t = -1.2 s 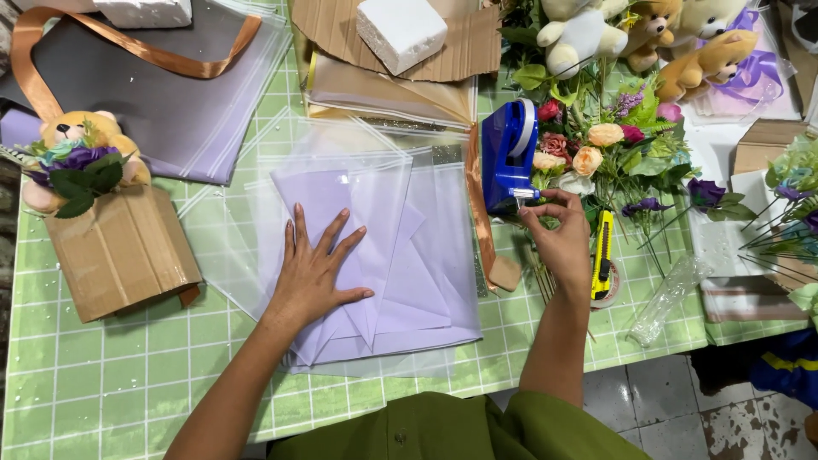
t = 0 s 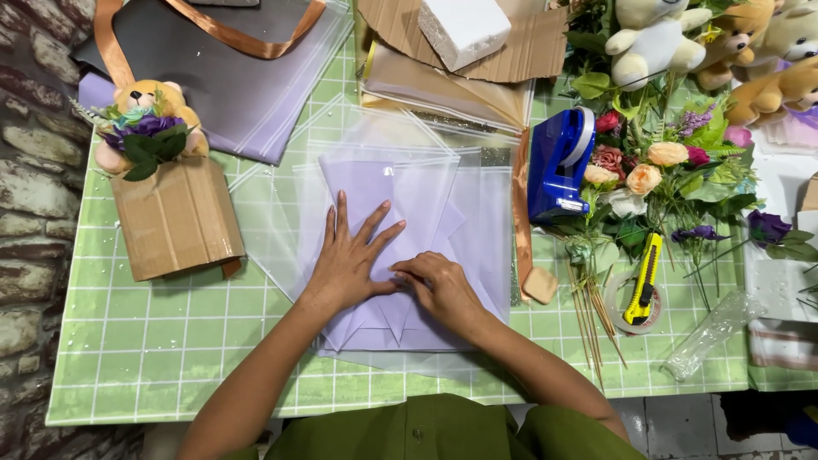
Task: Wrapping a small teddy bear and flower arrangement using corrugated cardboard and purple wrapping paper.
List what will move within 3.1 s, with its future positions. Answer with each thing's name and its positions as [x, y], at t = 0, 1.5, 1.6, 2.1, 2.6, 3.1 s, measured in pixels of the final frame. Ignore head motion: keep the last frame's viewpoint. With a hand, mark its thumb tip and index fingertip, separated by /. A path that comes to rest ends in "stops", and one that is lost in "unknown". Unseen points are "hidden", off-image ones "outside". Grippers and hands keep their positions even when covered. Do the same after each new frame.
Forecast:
folded purple wrapping paper cone: [390, 212] [390, 212] [390, 212] [394, 214] [410, 214] [415, 219]
left hand: [400, 291]/[403, 222] [405, 292]/[401, 222] [406, 293]/[401, 223] [354, 226]/[305, 177] [381, 239]/[379, 216] [373, 225]/[375, 231]
right hand: [398, 275]/[391, 270] [404, 275]/[427, 218] [411, 276]/[430, 220] [419, 258]/[437, 219] [414, 252]/[445, 213] [434, 238]/[434, 233]

